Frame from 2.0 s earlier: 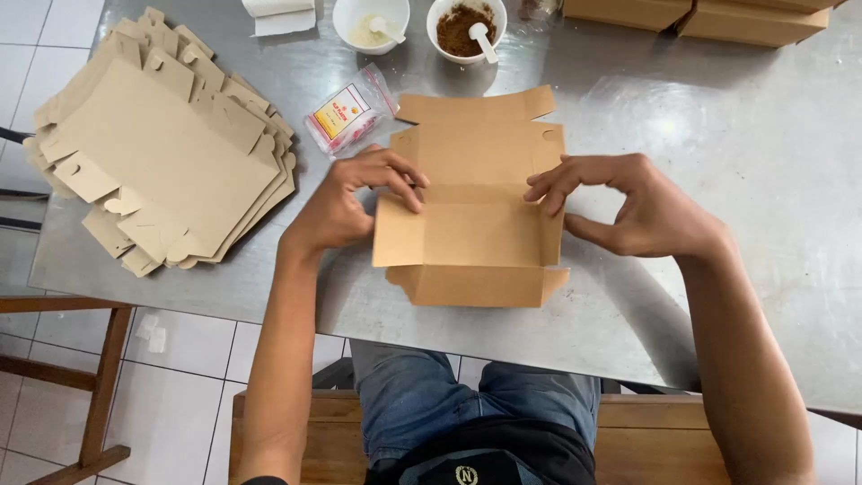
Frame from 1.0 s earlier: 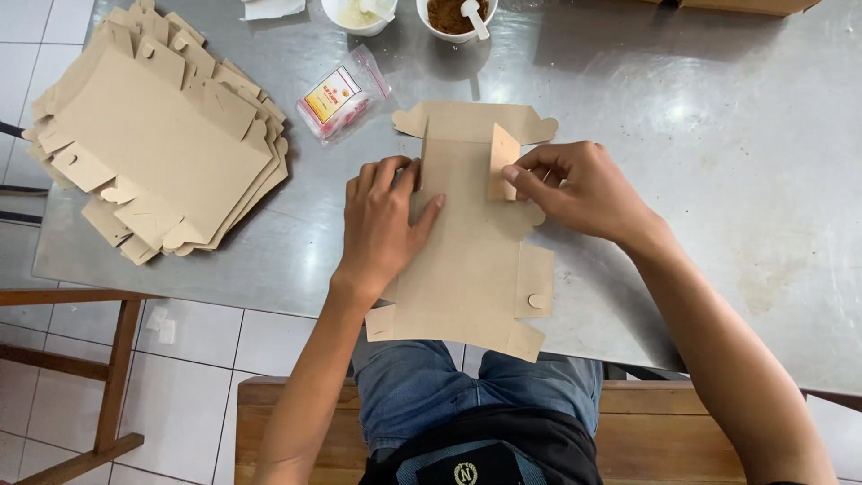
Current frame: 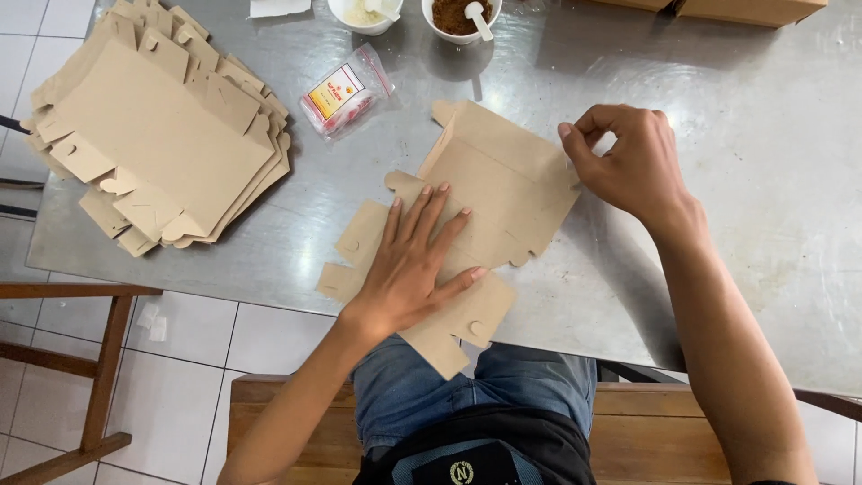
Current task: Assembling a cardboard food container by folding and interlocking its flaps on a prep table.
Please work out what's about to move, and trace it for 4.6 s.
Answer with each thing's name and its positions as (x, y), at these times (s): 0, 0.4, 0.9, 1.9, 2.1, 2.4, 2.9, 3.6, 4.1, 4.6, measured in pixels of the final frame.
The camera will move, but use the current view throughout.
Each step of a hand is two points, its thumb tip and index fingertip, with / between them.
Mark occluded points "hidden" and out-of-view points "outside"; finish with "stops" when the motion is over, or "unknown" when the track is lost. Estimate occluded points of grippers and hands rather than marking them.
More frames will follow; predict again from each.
brown die-cut cardboard food box blank: (451, 236) (432, 228) (428, 211) (440, 220) stops
left hand: (482, 272)/(468, 215) (490, 251)/(463, 167) (490, 275)/(475, 127) (501, 188)/(501, 176) stops
right hand: (572, 133)/(573, 147) (548, 165)/(548, 154) (514, 179)/(495, 188) (514, 177)/(511, 134) (508, 197)/(508, 132) (501, 232)/(500, 137) (503, 266)/(491, 139) (514, 173)/(533, 106) (503, 248)/(501, 126) (501, 227)/(501, 132)

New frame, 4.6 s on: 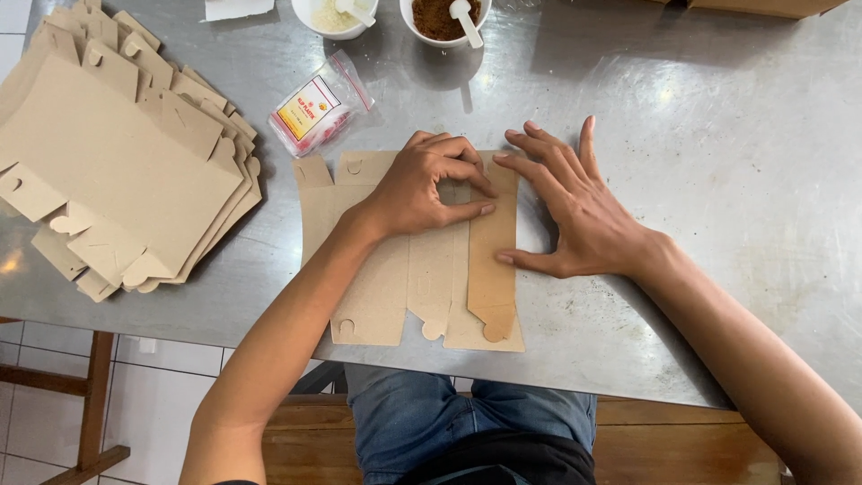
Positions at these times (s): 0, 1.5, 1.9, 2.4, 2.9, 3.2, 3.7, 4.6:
left hand: (494, 209)/(491, 199) (494, 209)/(493, 198) (494, 208)/(493, 198) (494, 210)/(493, 198) (494, 209)/(493, 199) (494, 207)/(493, 200) (493, 208)/(492, 200) (484, 169)/(497, 159)
right hand: (498, 261)/(495, 156) (499, 300)/(488, 157) (499, 225)/(518, 129) (503, 215)/(522, 126) (498, 286)/(505, 137) (502, 313)/(503, 150) (505, 220)/(538, 114) (488, 254)/(508, 154)

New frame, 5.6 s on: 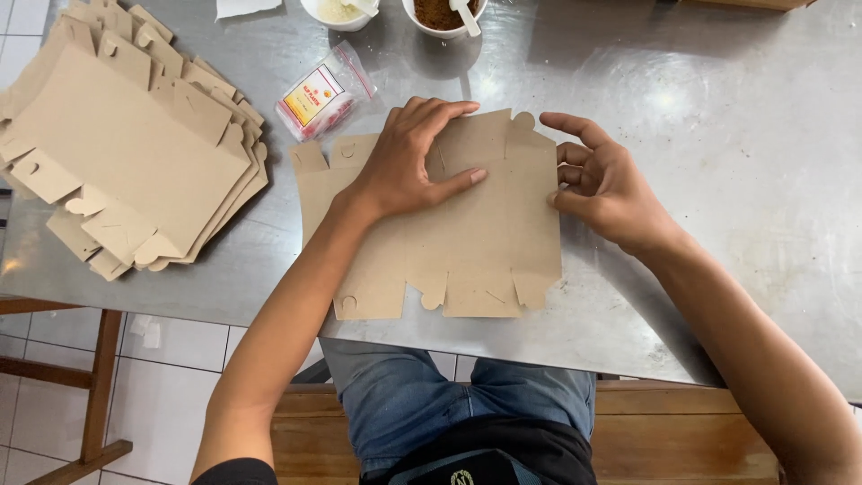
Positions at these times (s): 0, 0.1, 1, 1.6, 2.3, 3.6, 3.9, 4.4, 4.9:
brown die-cut cardboard food box blank: (430, 226) (430, 222) (411, 233) (406, 251) (409, 235) (398, 238) stops
left hand: (481, 177)/(480, 108) (473, 185)/(468, 101) (443, 268)/(446, 277) (465, 276)/(450, 208) (450, 194)/(451, 115) (465, 239)/(451, 111) (465, 245)/(450, 111) stops
right hand: (556, 205)/(539, 117) (559, 201)/(544, 116) (568, 202)/(555, 233) (519, 256)/(517, 270) (482, 249)/(481, 175) (482, 274)/(472, 236) (475, 256)/(506, 208) (476, 197)/(513, 182) (472, 211)/(497, 137)

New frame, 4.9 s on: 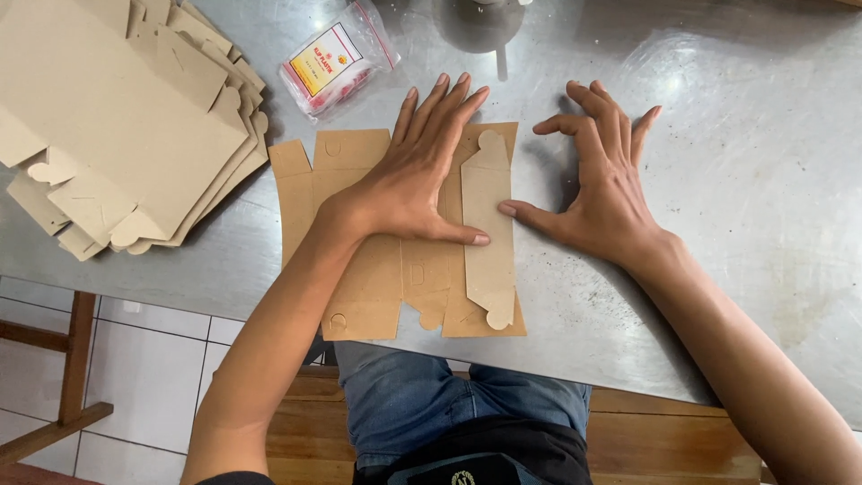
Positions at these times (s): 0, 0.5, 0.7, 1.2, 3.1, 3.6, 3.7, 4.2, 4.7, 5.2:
right hand: (502, 211)/(539, 129) (501, 293)/(502, 141) (496, 266)/(511, 134) (503, 196)/(538, 110) (500, 236)/(490, 169) (498, 266)/(488, 167) (497, 259)/(487, 169) (506, 202)/(486, 163) (499, 234)/(509, 131) (502, 303)/(494, 145)

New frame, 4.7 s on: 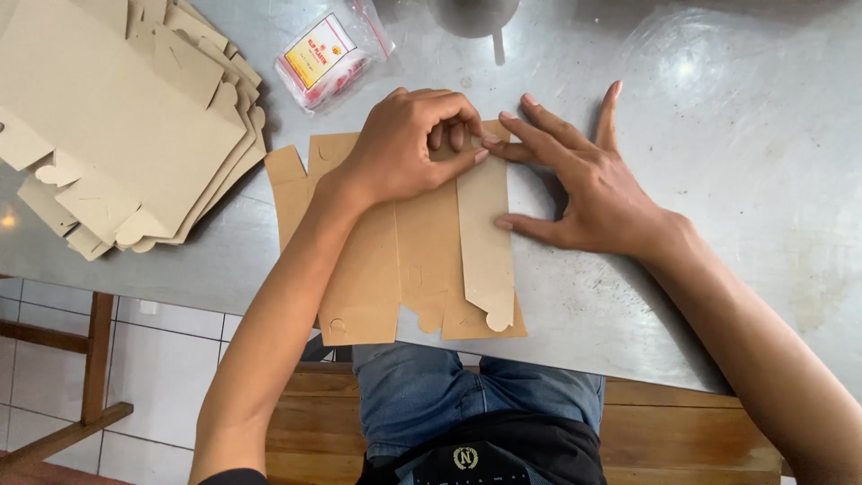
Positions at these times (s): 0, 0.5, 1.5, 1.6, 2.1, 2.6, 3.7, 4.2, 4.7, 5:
left hand: (485, 154)/(473, 142) (479, 137)/(470, 139) (482, 140)/(471, 141) (482, 175)/(477, 146) (474, 212)/(485, 128) (460, 123)/(476, 123) (469, 185)/(481, 110) (473, 213)/(471, 80) (479, 195)/(470, 76) (480, 193)/(471, 76)
right hand: (498, 222)/(505, 116) (502, 292)/(488, 130) (500, 175)/(500, 120) (498, 184)/(501, 119) (492, 221)/(496, 124) (502, 272)/(493, 123) (499, 177)/(507, 165) (470, 178)/(506, 91) (467, 170)/(500, 93) (488, 171)/(504, 98)

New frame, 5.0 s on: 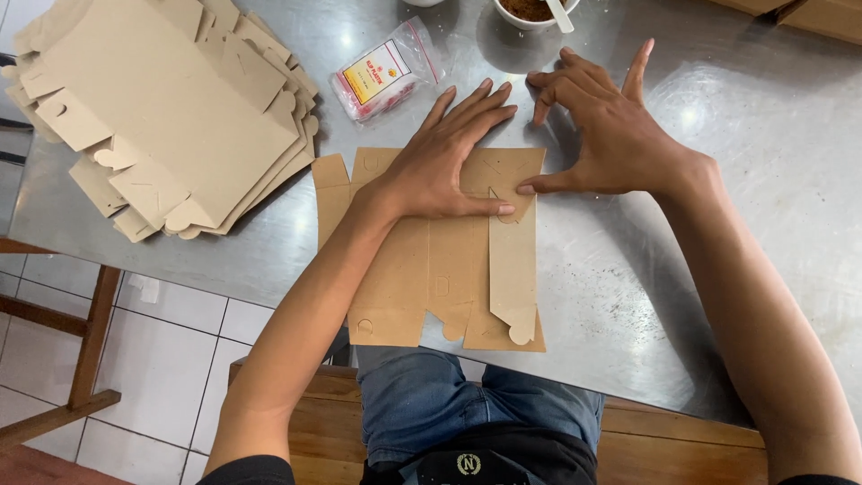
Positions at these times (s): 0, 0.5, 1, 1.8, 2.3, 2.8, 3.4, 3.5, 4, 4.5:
left hand: (514, 213)/(517, 108) (516, 215)/(521, 109) (516, 214)/(519, 109) (516, 216)/(519, 109) (516, 215)/(518, 110) (517, 216)/(515, 96) (517, 239)/(534, 120) (519, 255)/(545, 146) (529, 298)/(559, 156) (525, 295)/(558, 156)
right hand: (525, 194)/(544, 130) (528, 198)/(543, 129) (507, 192)/(530, 102) (537, 200)/(538, 130) (506, 192)/(527, 116) (513, 198)/(525, 117) (538, 346)/(534, 263) (527, 361)/(530, 281) (526, 299)/(543, 258) (516, 297)/(549, 250)

